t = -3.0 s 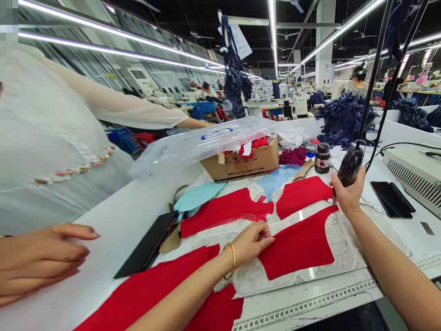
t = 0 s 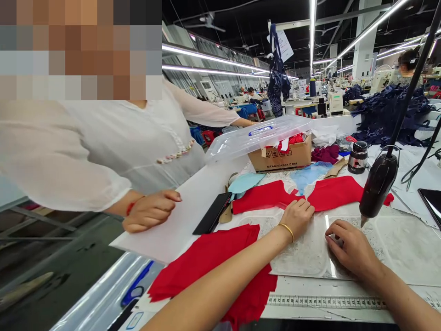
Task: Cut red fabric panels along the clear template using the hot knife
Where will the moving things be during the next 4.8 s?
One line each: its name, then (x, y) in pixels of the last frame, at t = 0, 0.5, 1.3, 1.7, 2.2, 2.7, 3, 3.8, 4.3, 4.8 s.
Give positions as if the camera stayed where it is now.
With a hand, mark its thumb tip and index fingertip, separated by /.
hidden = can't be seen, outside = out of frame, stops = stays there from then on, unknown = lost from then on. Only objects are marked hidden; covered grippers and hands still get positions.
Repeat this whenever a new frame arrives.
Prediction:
red fabric panel: (336, 192) (335, 197) (322, 227) (320, 231) (324, 236) (320, 236) stops
clear plastic template: (327, 234) (327, 234) (327, 234) (327, 234) (327, 234) (325, 232) (322, 230) (322, 236) (331, 248) (329, 244)
left hand: (306, 211)/(308, 216) (305, 219)/(308, 223) (289, 245)/(295, 254) (282, 272)/(294, 250) (281, 277)/(292, 248) (286, 221)/(293, 219) (295, 210)/(296, 215) (277, 226)/(280, 229) (288, 251)/(298, 254) (291, 255)/(303, 255)
right hand: (330, 235)/(326, 239) (323, 224)/(315, 217) (350, 254)/(340, 251) (376, 231)/(374, 234) (392, 242)/(395, 247) (376, 239)/(381, 243) (342, 245)/(339, 245) (343, 238)/(335, 239) (383, 242)/(373, 240) (391, 247)/(378, 244)

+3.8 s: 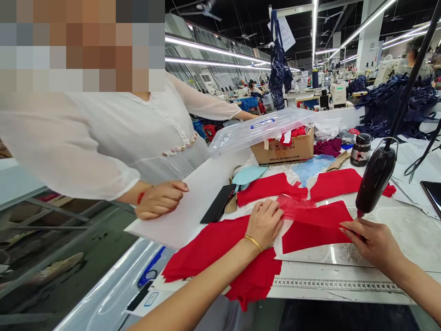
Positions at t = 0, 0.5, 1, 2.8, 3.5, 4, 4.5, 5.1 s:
black hot knife: (376, 179) (376, 179) (376, 179) (409, 180) (439, 187) outside outside outside
clear plastic template: (324, 225) (333, 236) (329, 232) stops
left hand: (280, 215)/(284, 218) (292, 238)/(301, 241) (295, 242)/(306, 242) (383, 304)/(374, 251) (404, 312)/(395, 253) (405, 308)/(397, 251) (403, 303)/(397, 251) (390, 292)/(383, 242)
right hand: (344, 226)/(337, 227) (383, 231)/(374, 229) (391, 235)/(379, 233) (378, 188)/(390, 183) (398, 189)/(409, 183) (404, 190)/(413, 183) (403, 194)/(414, 189) (404, 190)/(415, 181)

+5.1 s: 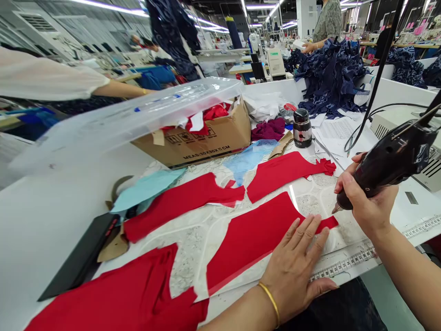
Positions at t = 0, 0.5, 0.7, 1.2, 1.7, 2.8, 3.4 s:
black hot knife: (387, 164) (323, 149) (301, 144) (299, 145) (298, 153) (159, 237) (155, 236)
left hand: (334, 281)/(327, 230) (304, 251)/(296, 216) (305, 253)/(297, 216) (305, 254)/(298, 215) (315, 305)/(294, 239) (300, 305)/(273, 242) (300, 303)/(271, 241)

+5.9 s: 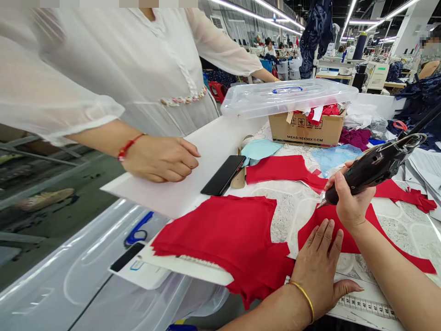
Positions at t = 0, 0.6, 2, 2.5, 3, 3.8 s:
black hot knife: (369, 170) (366, 181) hidden (393, 175) (398, 177) (396, 178)
left hand: (362, 290)/(341, 231) (364, 289)/(341, 232) (353, 272)/(339, 225) (337, 247)/(342, 235) (353, 254)/(353, 225) (355, 256)/(355, 228)
right hand: (333, 171)/(341, 168) (327, 182)/(337, 181) unknown

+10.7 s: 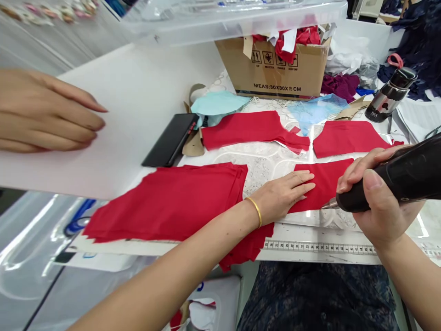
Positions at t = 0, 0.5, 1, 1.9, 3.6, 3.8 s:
black hot knife: (396, 178) (425, 178) outside outside (384, 140) (384, 140)
red fabric panel: (324, 184) (324, 184) (324, 184) (324, 184) (317, 181) (252, 174)
left hand: (304, 195)/(316, 190) (302, 193)/(316, 187) (344, 234)/(352, 193) (342, 231)/(351, 189) (269, 149)/(265, 155) (181, 133)/(181, 140)
right hand: (361, 167)/(377, 164) (396, 167)/(410, 161) (435, 168)/outside outside unknown

